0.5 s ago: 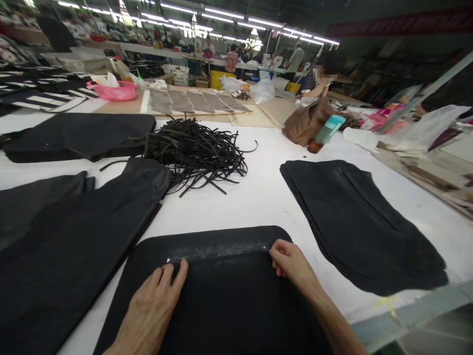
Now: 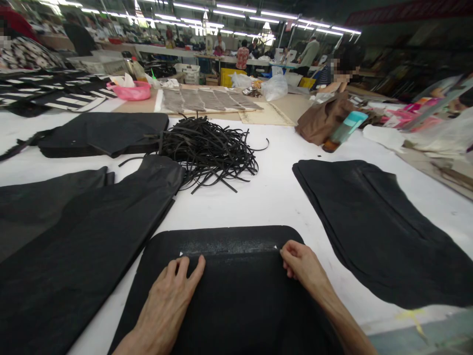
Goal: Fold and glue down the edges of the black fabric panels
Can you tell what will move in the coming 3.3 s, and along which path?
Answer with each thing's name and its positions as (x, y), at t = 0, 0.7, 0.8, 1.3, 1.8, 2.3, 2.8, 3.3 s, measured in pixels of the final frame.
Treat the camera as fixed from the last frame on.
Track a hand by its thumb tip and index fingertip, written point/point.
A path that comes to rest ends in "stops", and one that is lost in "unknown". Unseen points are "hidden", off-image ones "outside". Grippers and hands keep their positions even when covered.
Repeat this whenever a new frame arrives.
left hand: (171, 285)/(203, 258) (190, 281)/(208, 262) (191, 280)/(215, 258) (197, 277)/(223, 258) (201, 277)/(226, 258) (208, 274)/(236, 256) (209, 273)/(238, 255) (171, 283)/(190, 260)
right hand: (284, 254)/(283, 260) (284, 254)/(284, 259) (284, 253)/(283, 259) (284, 252)/(283, 258) (284, 252)/(284, 259) (283, 250)/(285, 255) (281, 267)/(266, 253) (275, 271)/(262, 254)

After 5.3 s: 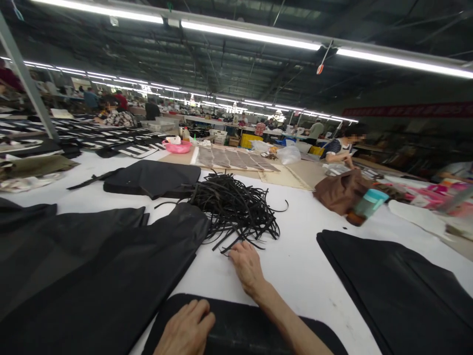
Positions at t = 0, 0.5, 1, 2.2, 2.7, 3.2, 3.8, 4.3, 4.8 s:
thin black strip: (234, 245) (233, 309) (255, 328) (254, 339) (253, 337) (257, 337) stops
left hand: (196, 325)/(213, 327) (206, 317)/(211, 329) (209, 323)/(211, 341) (193, 322)/(194, 329) (193, 320)/(192, 328) (193, 332)/(205, 333) (192, 352)/(222, 328) (195, 353)/(223, 329) (191, 350)/(217, 324)
right hand: (232, 256)/(231, 259) (244, 306)/(245, 313) (308, 329)/(302, 338) (311, 341)/outside (311, 341)/outside (313, 341)/outside (316, 346)/outside (318, 348)/outside (317, 346)/outside

